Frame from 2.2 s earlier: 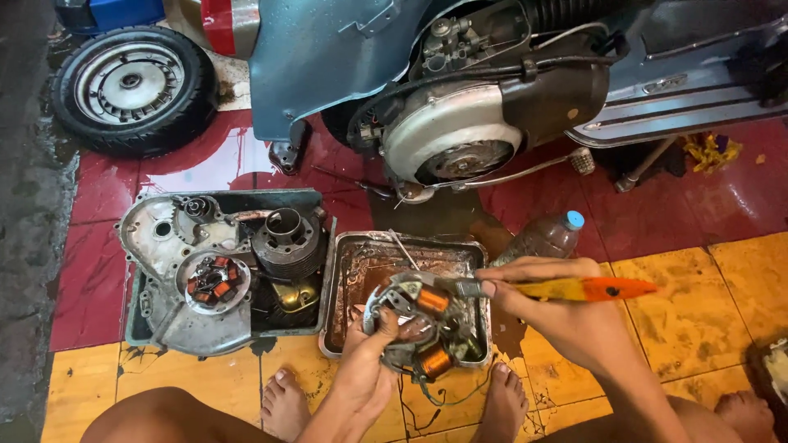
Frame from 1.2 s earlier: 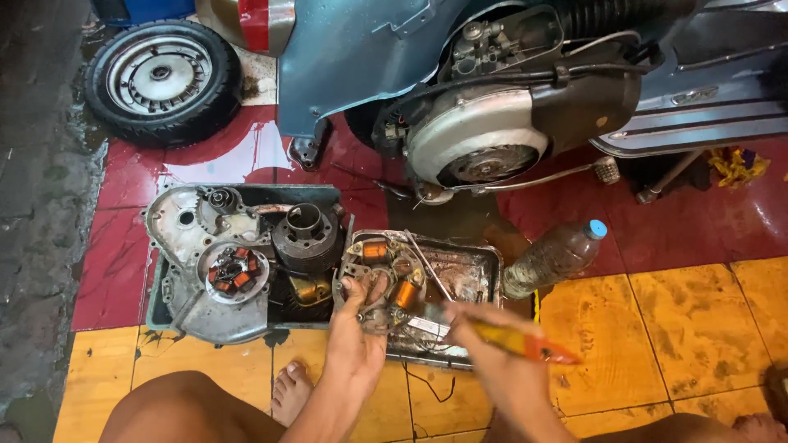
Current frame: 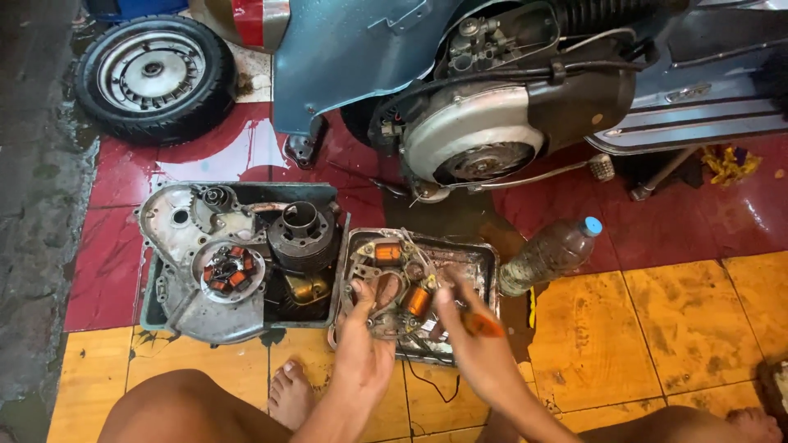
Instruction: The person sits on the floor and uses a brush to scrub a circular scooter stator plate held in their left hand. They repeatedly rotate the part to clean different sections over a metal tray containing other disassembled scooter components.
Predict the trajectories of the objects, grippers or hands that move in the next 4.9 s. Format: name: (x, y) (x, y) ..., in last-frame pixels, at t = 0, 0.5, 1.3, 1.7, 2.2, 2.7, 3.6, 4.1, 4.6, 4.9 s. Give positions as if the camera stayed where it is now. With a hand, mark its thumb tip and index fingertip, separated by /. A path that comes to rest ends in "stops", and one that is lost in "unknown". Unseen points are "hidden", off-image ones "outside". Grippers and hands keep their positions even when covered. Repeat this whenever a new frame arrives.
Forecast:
circular stator plate with copper coils: (390, 288) (404, 283) (421, 301) (433, 344) (439, 328) (414, 298) stops
brush with yellow and orange handle: (474, 320) (491, 316) (525, 290) (517, 296) (514, 290) (516, 332) (495, 319) (500, 305) (491, 311) (493, 314)
left hand: (364, 287)/(384, 279) (350, 285)/(371, 277) (369, 260)/(401, 255) (413, 295)/(431, 309) (416, 290)/(430, 291) (384, 278)/(385, 268) (378, 274)/(384, 260) (387, 277)/(387, 285) (383, 281)/(380, 295) (390, 279)/(391, 284)
right hand: (443, 297)/(449, 268) (434, 295)/(462, 277) (452, 295)/(474, 279) (453, 331)/(460, 309) (490, 267)/(490, 257) (453, 308)/(449, 302) (453, 317)/(442, 301) (466, 285)/(461, 322) (455, 294)/(465, 343) (463, 299)/(463, 340)

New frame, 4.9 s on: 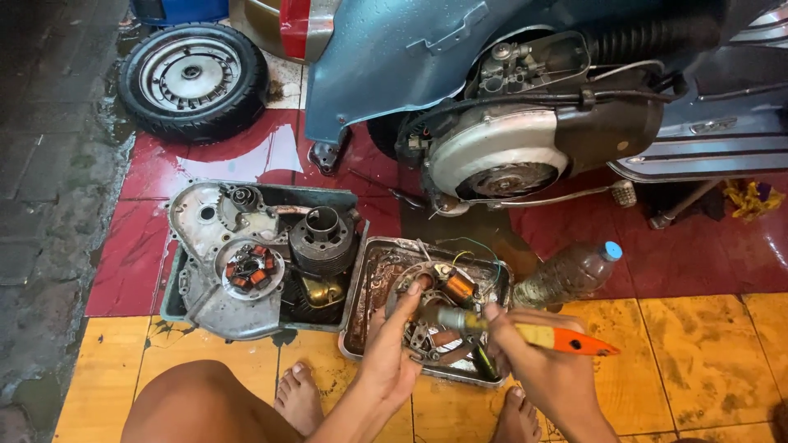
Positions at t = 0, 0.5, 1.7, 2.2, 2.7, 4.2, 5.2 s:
circular stator plate with copper coils: (435, 313) (434, 314) (420, 306) (415, 303) (426, 311) stops
brush with yellow and orange handle: (517, 332) (510, 339) (474, 386) (476, 392) (502, 355) (503, 356) (468, 362)
left hand: (416, 290)/(413, 295) (418, 291)/(423, 284) (388, 283)/(397, 279) (382, 276)/(391, 281) (400, 292)/(420, 293) (406, 288)/(417, 281) (409, 291)/(420, 285)
right hand: (488, 315)/(485, 356) (481, 323)/(480, 366) (452, 362)/(448, 358) (458, 368)/(455, 365) (469, 341)/(459, 331) (471, 332)/(470, 341) (447, 341)/(454, 330)

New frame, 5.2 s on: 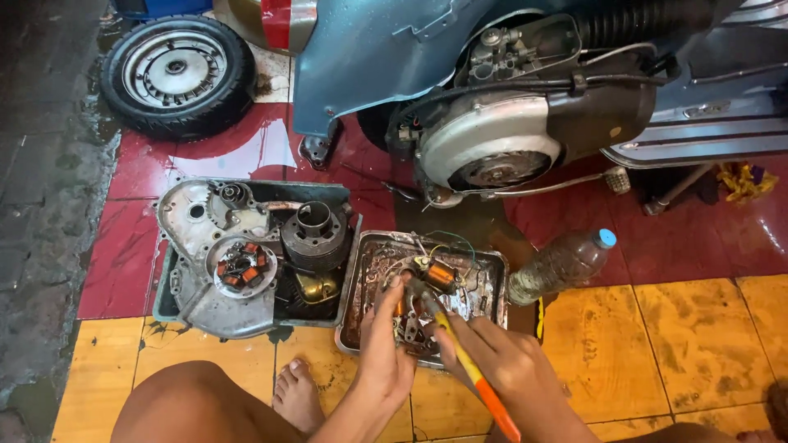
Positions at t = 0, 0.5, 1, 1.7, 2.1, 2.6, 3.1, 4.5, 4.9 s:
circular stator plate with copper coils: (424, 306) (418, 302) (417, 301) (412, 296) stops
brush with yellow and orange handle: (463, 357) (476, 363) (475, 356) (503, 341) (538, 315) (530, 313) (540, 296) (543, 300) (527, 311)
left hand: (403, 286)/(414, 280) (397, 279)/(400, 276) (394, 278)/(404, 275) (388, 275)/(399, 264) (379, 275)/(394, 268) (379, 279)/(381, 269) (379, 279)/(386, 274) (375, 277)/(386, 267) (377, 279)/(391, 268)
right hand: (442, 336)/(449, 324) (457, 329)/(467, 337) (451, 330)/(462, 320) (469, 324)/(467, 324) (502, 294)/(500, 316) (499, 287)/(515, 343) (511, 274)/(510, 337) (515, 279)/(522, 342) (500, 297)/(508, 353)

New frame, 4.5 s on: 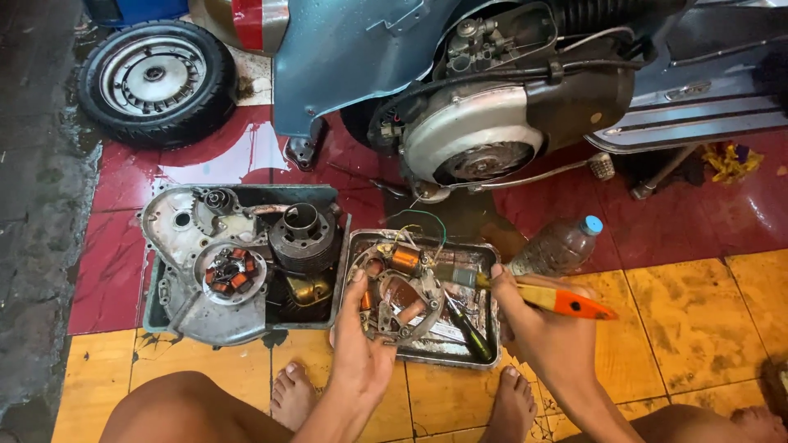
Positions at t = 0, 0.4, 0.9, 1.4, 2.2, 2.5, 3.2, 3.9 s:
circular stator plate with copper coils: (396, 293) (393, 292) (392, 290) (377, 281) (383, 283) (386, 287) (383, 283) (403, 301)
brush with yellow and orange handle: (523, 292) (509, 303) (512, 301) (451, 378) (478, 374) (460, 363) (480, 350) (481, 350)
left hand: (358, 277)/(370, 267) (360, 278)/(375, 267) (357, 275)/(369, 263) (339, 273)/(354, 269) (346, 276)/(350, 277) (349, 276)/(362, 270) (344, 275)/(356, 272) (385, 280)/(383, 282)
right hand: (495, 272)/(504, 335) (482, 290)/(492, 346) (484, 284)/(483, 335) (431, 350)/(430, 357) (437, 363)/(433, 374) (431, 339)/(442, 374) (448, 322)/(467, 367) (451, 333)/(449, 339)

